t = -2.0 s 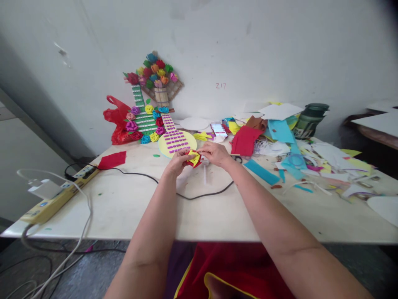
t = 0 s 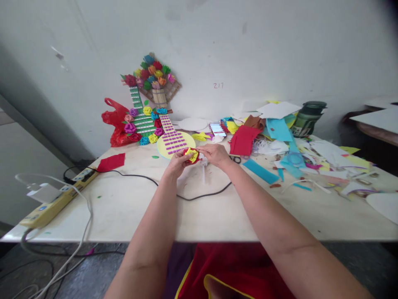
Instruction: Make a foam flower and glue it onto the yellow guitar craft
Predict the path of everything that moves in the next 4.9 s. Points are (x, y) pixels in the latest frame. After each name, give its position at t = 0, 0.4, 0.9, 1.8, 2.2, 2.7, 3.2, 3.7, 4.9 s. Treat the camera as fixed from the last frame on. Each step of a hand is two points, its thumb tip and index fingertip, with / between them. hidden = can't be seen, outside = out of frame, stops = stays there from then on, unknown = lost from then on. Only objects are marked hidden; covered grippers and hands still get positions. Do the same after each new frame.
yellow and red foam flower: (192, 155) (190, 153) (186, 152) (166, 148) (163, 149) (163, 151) (162, 152) stops
white hot glue gun: (205, 162) (205, 162) (205, 162) (205, 162) (201, 160) (195, 151) (185, 156) (173, 153) (174, 156)
thin wooden stick: (201, 150) (204, 150) (218, 140) (246, 163) stops
left hand: (192, 155)/(193, 151) (191, 155)/(191, 150) (188, 153)/(188, 148) (167, 146)/(162, 146) (165, 148)/(160, 150) (164, 149)/(160, 152) (162, 151)/(158, 153) (161, 151)/(158, 155) (160, 153)/(155, 157)
right hand: (201, 151)/(196, 149) (202, 151)/(199, 150) (220, 142)/(217, 141) (215, 156)/(213, 150) (211, 161)/(212, 155) (199, 157)/(202, 158) (191, 161)/(196, 164) (187, 156)/(191, 159) (184, 161)/(189, 162)

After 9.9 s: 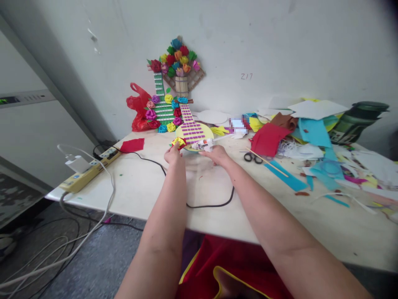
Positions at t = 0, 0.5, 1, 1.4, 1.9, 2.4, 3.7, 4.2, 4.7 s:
yellow and red foam flower: (178, 143) (179, 143) (178, 143) (178, 143) (181, 143) (186, 145) stops
white hot glue gun: (205, 145) (204, 144) (204, 145) (204, 145) (207, 145) (218, 139) (223, 139) (224, 141) (223, 142)
left hand: (178, 142)/(174, 147) (178, 143)/(174, 147) (178, 142)/(174, 147) (178, 143)/(174, 147) (180, 143)/(176, 146) (186, 143)/(181, 148) (187, 145)/(179, 149) stops
right hand: (200, 153)/(205, 154) (199, 153)/(204, 154) (198, 153)/(203, 154) (198, 153)/(204, 154) (201, 152)/(206, 154) (210, 144)/(212, 147) (217, 143)/(220, 147) (221, 144)/(224, 144) (223, 148)/(225, 147)

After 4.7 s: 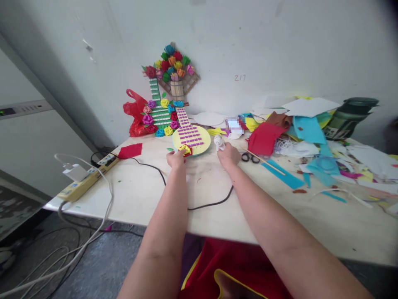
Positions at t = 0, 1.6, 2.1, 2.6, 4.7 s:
white hot glue gun: (220, 144) (219, 151) (216, 154) stops
right hand: (220, 149)/(222, 148) (220, 150)/(222, 146) (209, 148)/(211, 138) (207, 142)/(211, 135) (190, 159)/(187, 152)

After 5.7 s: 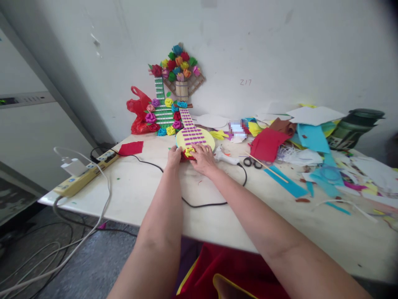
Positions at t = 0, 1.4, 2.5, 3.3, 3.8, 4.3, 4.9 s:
left hand: (183, 148)/(183, 146) (183, 148)/(183, 146) (179, 149)/(181, 150) (182, 155)/(182, 156) stops

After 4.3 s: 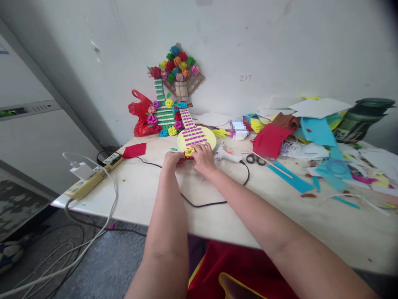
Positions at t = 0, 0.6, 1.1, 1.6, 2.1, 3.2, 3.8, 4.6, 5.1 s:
left hand: (185, 157)/(184, 155) (184, 156)/(184, 154) (179, 150)/(179, 151) (183, 148)/(185, 148) (184, 148)/(184, 148) stops
right hand: (195, 159)/(190, 156) (195, 160)/(191, 153) (198, 155)/(194, 146) (204, 147)/(204, 150) (202, 153)/(197, 142) (200, 154)/(194, 143) (198, 154)/(192, 149) (195, 156)/(191, 154) (194, 154)/(191, 152)

